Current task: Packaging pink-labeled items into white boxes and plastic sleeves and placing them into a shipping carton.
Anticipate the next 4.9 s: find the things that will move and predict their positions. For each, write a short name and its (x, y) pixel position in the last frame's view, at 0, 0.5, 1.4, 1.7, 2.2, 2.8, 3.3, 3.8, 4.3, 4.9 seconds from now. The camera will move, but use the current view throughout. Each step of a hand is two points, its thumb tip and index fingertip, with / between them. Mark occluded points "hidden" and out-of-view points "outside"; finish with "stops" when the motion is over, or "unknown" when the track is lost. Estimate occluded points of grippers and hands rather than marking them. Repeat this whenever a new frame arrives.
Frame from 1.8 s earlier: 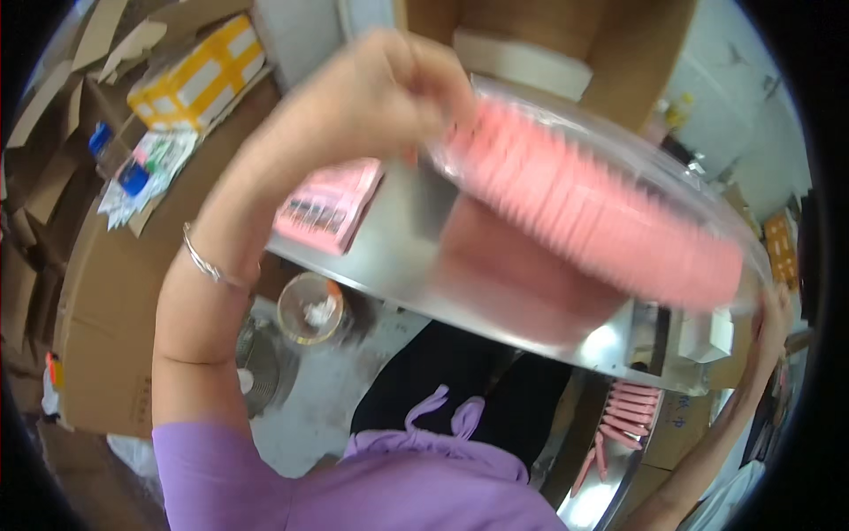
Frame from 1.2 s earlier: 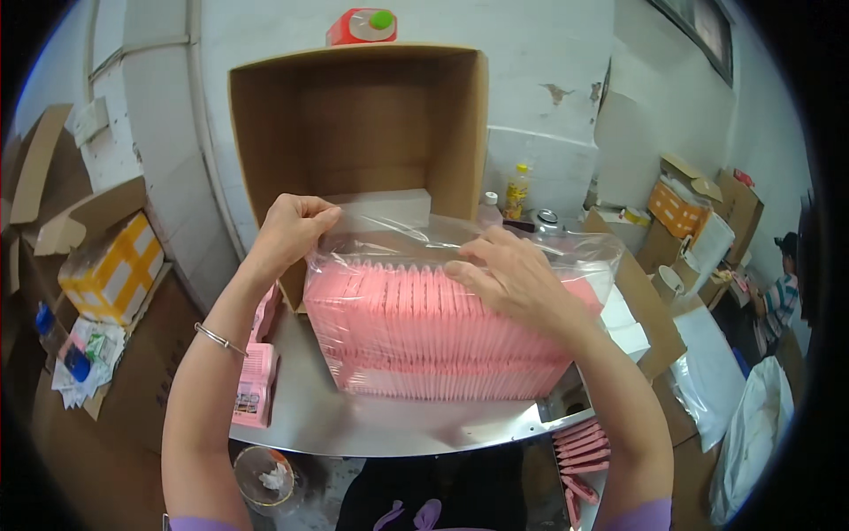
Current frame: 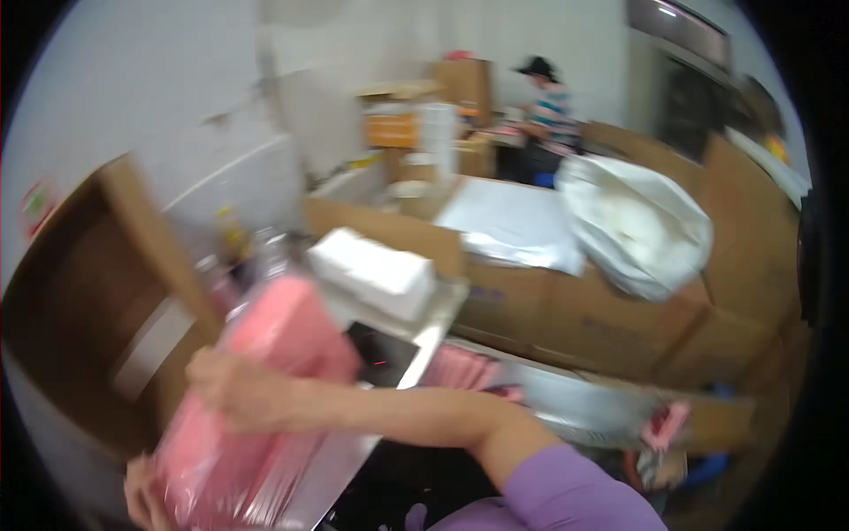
clear bag of pink tissue packs: (259, 405) (378, 346) hidden outside outside outside outside outside outside hidden
small bunch of pink tissue packs: (666, 425) (666, 425) (666, 425) (666, 425) (666, 425) (666, 425) (666, 425) (666, 425) (665, 422) (577, 401)
roll of clear tape: hidden (682, 429) (682, 429) (682, 429) (682, 429) (682, 429) (682, 429) (682, 429) (681, 425) (604, 414)
right hand: (222, 407)/(223, 399) (261, 379)/(268, 369) unknown

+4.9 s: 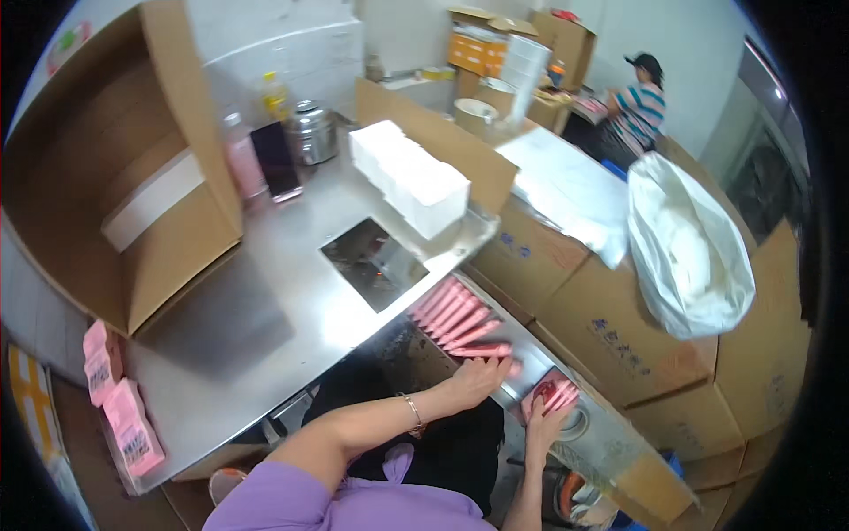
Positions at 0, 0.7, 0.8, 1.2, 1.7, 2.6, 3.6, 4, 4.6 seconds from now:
small bunch of pink tissue packs: (552, 396) (476, 361) (478, 365) hidden hidden hidden hidden hidden hidden
loose pink tissue packs: (478, 345) (445, 338) (445, 338) hidden hidden hidden hidden hidden hidden
roll of clear tape: (570, 422) (506, 383) stops
stack of flat pink sleeves: (133, 427) (143, 425) (150, 420) (178, 381) (194, 361) (189, 349) stops
pink printed tissue sleeve: hidden hidden hidden hidden (191, 351) (303, 319) (329, 281) (383, 263) (383, 263)
pink printed tissue sleeve: hidden hidden hidden hidden hidden hidden hidden (187, 346) (303, 325)
folded white tissues: hidden hidden hidden (430, 181) (440, 181) (302, 324) hidden hidden hidden
left hand: (480, 385)/(501, 364) (137, 420)/(119, 420) (148, 417)/(128, 417) (175, 384)/(152, 385) (189, 383)/(185, 379) (330, 349)/(302, 324) (335, 351)/(319, 297) (194, 377)/(183, 360) (315, 344)/(310, 336)
right hand: (535, 399)/(572, 391) (440, 355)/(438, 345) (425, 353)/(421, 344) (429, 215)/(425, 204) (436, 197)/(435, 193) (392, 239)/(381, 218) (342, 295)/(335, 280) (421, 219)/(420, 202) (443, 208)/(440, 196)

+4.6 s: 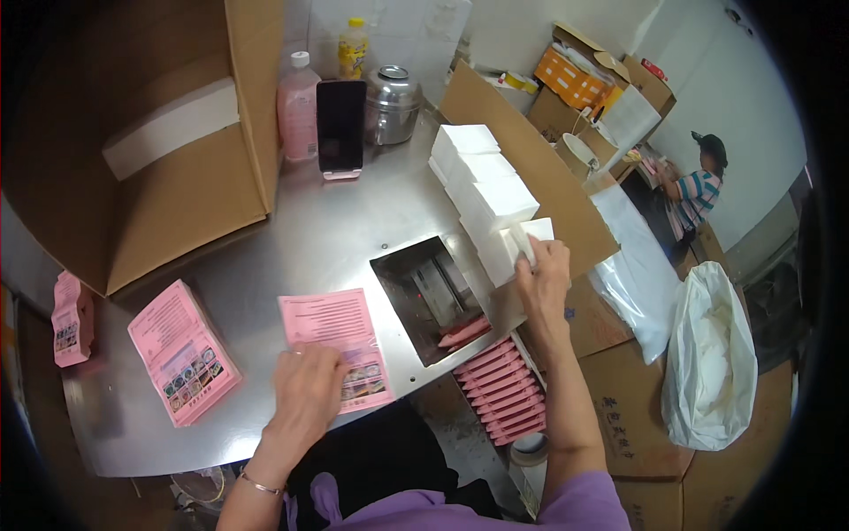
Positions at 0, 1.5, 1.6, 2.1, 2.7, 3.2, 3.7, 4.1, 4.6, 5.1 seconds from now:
pink printed tissue sleeve: (334, 350) (377, 344) (381, 337) (448, 299) (448, 299) hidden hidden hidden hidden hidden
pink printed tissue sleeve: hidden hidden hidden (180, 344) (386, 343) (358, 338) (386, 351) (383, 357) (425, 295) (454, 301)
pink printed tissue sleeve: hidden hidden hidden hidden hidden hidden hidden hidden (188, 346) (213, 328)
folded white tissues: hidden (524, 245) (524, 245) (524, 245) (369, 382) (356, 337) hidden hidden hidden hidden
folded white tissues: hidden hidden hidden hidden (524, 248) (524, 248) (525, 247) (429, 298) hidden hidden
left hand: (341, 372)/(340, 364) (363, 389)/(360, 329) (373, 386)/(374, 322) (189, 385)/(182, 368) (376, 390)/(373, 358) (379, 380)/(358, 334) (390, 382)/(371, 349) (381, 394)/(367, 347) (326, 400)/(333, 361) (225, 369)/(222, 358)
right hand: (525, 257)/(526, 242) (382, 406)/(362, 385) (372, 356)/(365, 329) (496, 272)/(499, 256) (401, 387)/(384, 365) (493, 272)/(501, 256) (516, 264)/(515, 262) (451, 336)/(443, 310) (429, 307)/(431, 301) (507, 266)/(512, 256)

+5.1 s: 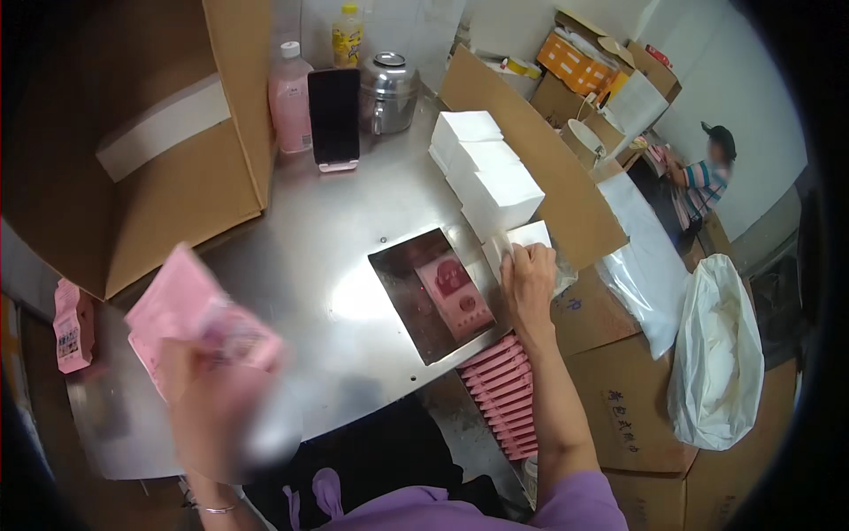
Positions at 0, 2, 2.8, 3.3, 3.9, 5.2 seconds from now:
pink printed tissue sleeve: (206, 332) (381, 348) (386, 347) (448, 294) (448, 294) hidden
pink printed tissue sleeve: hidden hidden hidden (181, 347) (382, 345) (390, 292)
folded white tissues: (527, 239) (388, 363) hidden hidden hidden hidden
folded white tissues: hidden (524, 250) (388, 350) hidden hidden hidden
folded white tissues: hidden hidden (520, 256) (520, 256) (368, 396) hidden
left hand: (221, 372)/(217, 362) (379, 377)/(361, 351) (379, 394)/(374, 332) (186, 382)/(180, 370) (376, 399)/(362, 347) (382, 390)/(379, 332)
right hand: (509, 257)/(514, 247) (510, 264)/(511, 257) (378, 371)/(370, 346) (483, 269)/(497, 263) (391, 397)/(379, 378) (386, 310)/(388, 292)

